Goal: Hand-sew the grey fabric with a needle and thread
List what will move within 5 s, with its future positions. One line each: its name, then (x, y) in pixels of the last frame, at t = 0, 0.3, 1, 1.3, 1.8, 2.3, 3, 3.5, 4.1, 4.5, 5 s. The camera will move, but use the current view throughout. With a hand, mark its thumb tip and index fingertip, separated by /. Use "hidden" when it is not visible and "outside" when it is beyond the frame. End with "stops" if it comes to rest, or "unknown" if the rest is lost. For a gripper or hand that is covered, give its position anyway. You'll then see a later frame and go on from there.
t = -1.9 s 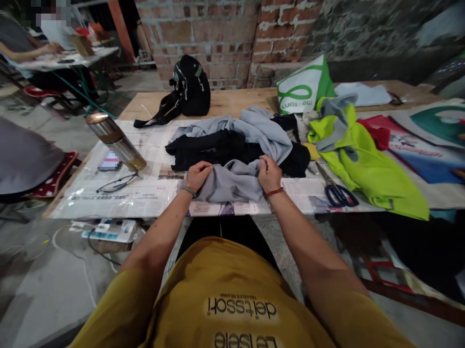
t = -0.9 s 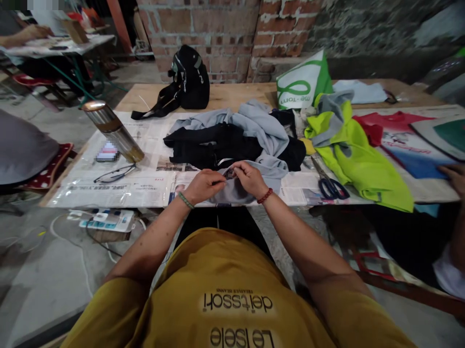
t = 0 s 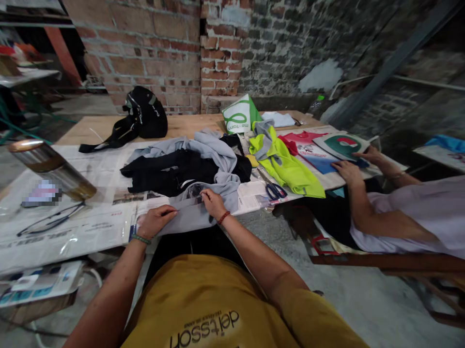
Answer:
sewing needle with thread: (201, 194) (201, 194) (201, 195) (201, 195) (201, 195) (201, 195) (201, 196) (203, 193) (204, 198) (206, 198) (220, 175)
left hand: (176, 213)/(176, 213) (176, 213)/(176, 213) (175, 213)/(176, 212) (176, 213)/(176, 213) (175, 213)/(176, 213) (176, 213)/(176, 213) (176, 212)/(176, 213) (178, 214)/(180, 209) (192, 216)/(195, 214) (191, 220)/(196, 218) (194, 226)/(199, 224)
right hand: (203, 194)/(199, 195) (202, 195)/(198, 196) (202, 195)/(198, 196) (202, 195)/(198, 196) (201, 196)/(198, 196) (202, 195)/(198, 196) (202, 196)/(198, 196) (204, 191)/(201, 192) (204, 194)/(203, 194) (206, 196)/(205, 195) (223, 174)/(223, 173)

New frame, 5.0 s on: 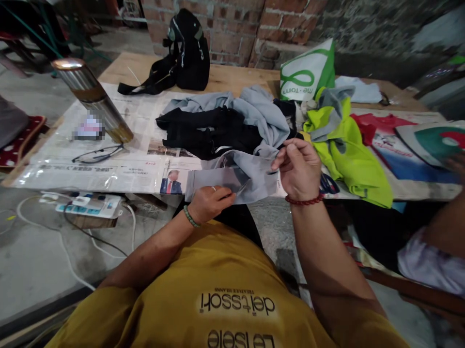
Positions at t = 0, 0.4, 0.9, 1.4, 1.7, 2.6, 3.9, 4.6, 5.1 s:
grey fabric garment: (243, 176) (242, 176) (235, 167) (235, 169) (234, 169) (233, 169) (236, 170) (236, 170) (241, 179)
sewing needle with thread: (284, 146) (272, 146) (232, 182) (235, 184) (234, 184) (235, 190) (230, 184) (246, 173) (277, 150)
left hand: (229, 198)/(234, 197) (227, 195)/(232, 194) (229, 190)/(229, 190) (234, 189)/(231, 189) (233, 188)/(231, 188) (230, 185)/(225, 185) (229, 186)/(226, 186) (235, 191)/(230, 191) (226, 190)/(224, 188)
right hand: (289, 145)/(288, 144) (277, 146)/(269, 144) (238, 183)/(231, 185) (240, 187)/(234, 190) (238, 189)/(232, 192) (239, 193)/(236, 185) (233, 187)/(228, 187) (252, 169)/(248, 172) (281, 149)/(275, 147)

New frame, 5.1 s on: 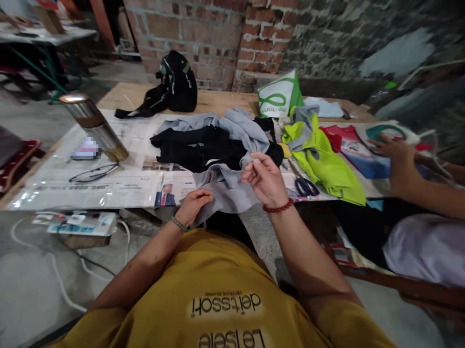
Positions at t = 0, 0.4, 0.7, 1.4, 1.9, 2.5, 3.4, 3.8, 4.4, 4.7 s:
grey fabric garment: (227, 188) (229, 187) (229, 187) (220, 196) (222, 188) (224, 186) (226, 184) stops
sewing needle with thread: (251, 160) (286, 146) (329, 126) (220, 178) (227, 178) (229, 205) (222, 204) stops
left hand: (214, 198)/(212, 197) (213, 199)/(212, 197) (213, 198)/(212, 197) (214, 200)/(214, 199) (222, 205)/(221, 204) (216, 202)/(216, 201) (217, 204)/(221, 202) (218, 204)/(223, 203) (217, 203)/(218, 198) (217, 204)/(221, 203)
right hand: (254, 159)/(250, 158) (287, 145)/(289, 144) (316, 132)/(319, 131) (220, 180)/(219, 181) (228, 178)/(225, 178) (232, 206)/(228, 204) (223, 209)/(220, 212) (224, 209)/(220, 213) (223, 208)/(221, 204) (223, 205)/(224, 199)

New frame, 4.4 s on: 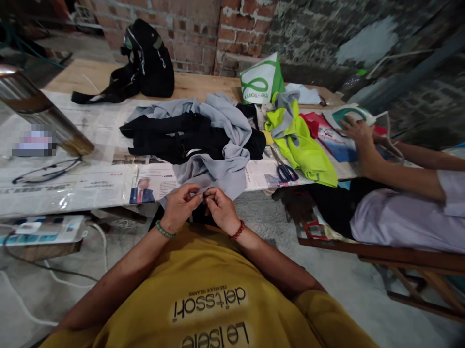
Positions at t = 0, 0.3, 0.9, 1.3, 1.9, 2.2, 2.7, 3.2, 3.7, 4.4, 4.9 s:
grey fabric garment: (211, 175) (211, 173) (205, 171) (206, 174) (206, 171) (205, 171) (201, 177) (207, 182) (211, 181) stops
sewing needle with thread: (204, 194) (205, 194) (208, 183) (215, 180) (207, 191) (210, 184) (213, 175) (221, 150) (244, 110) (268, 91) (256, 105)
left hand: (200, 195)/(201, 190) (200, 196)/(204, 195) (199, 196)/(206, 195) (199, 197)/(205, 196) (202, 197)/(207, 196) (204, 198)/(203, 185) (205, 197)/(203, 201) (199, 195)/(198, 196) stops
right hand: (207, 200)/(205, 195) (207, 196)/(208, 190) (214, 182)/(208, 180) (218, 181)/(214, 180) (208, 191)/(206, 192) (210, 182)/(212, 185) (212, 171)/(216, 175) (221, 144)/(225, 149) (242, 110)/(244, 111) (263, 97)/(263, 97) (259, 102)/(260, 103)

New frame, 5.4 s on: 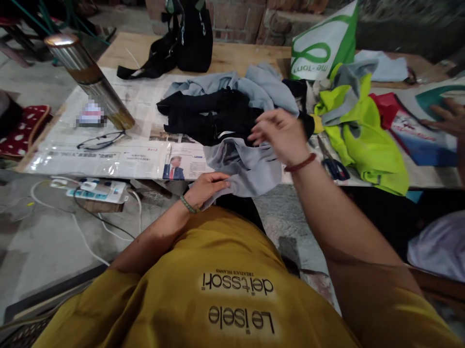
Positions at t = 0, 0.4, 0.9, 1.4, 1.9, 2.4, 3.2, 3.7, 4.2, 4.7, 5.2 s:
grey fabric garment: (244, 167) (235, 157) (234, 159) (233, 158) (230, 158) (228, 171) (231, 166) (231, 167) (234, 171) (245, 168) (247, 171)
sewing needle with thread: (257, 121) (232, 174) (235, 175) (235, 175) (228, 171) (237, 162) (236, 169) (241, 160) (255, 147) (316, 90) (376, 56)
right hand: (259, 123)/(260, 121) (237, 175)/(231, 178) (241, 178)/(233, 181) (237, 180)/(234, 182) (233, 178)/(229, 174) (245, 169)/(236, 163) (238, 172)/(237, 172) (241, 158)/(244, 159) (259, 138)/(263, 142) (314, 81)/(312, 92) (365, 50)/(361, 62)

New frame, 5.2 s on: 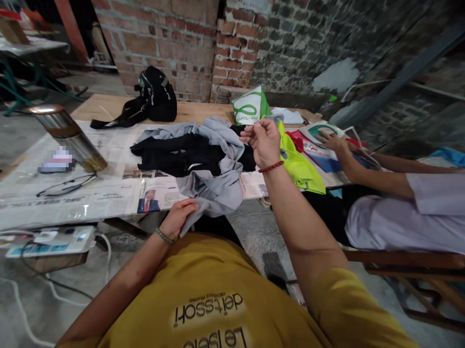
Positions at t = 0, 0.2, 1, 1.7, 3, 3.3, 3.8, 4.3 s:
grey fabric garment: (212, 191) (213, 192) (206, 198) (207, 192) (202, 190) (203, 191) (205, 190) (209, 191)
sewing needle with thread: (260, 122) (269, 113) (203, 183) (218, 173) (218, 175) (218, 175) (220, 174) (222, 174)
left hand: (202, 206)/(201, 203) (201, 207)/(200, 204) (199, 208)/(203, 200) (197, 194)/(194, 183) (183, 186)/(185, 180) (190, 191)/(190, 182) (188, 194)/(192, 192) (199, 194)/(198, 191)
right hand: (254, 120)/(256, 124) (262, 113)/(264, 114) (203, 184)/(204, 185) (217, 173)/(217, 175) (218, 173)/(218, 175) (218, 172)/(219, 174) (220, 171)/(221, 174) (222, 171)/(222, 174)

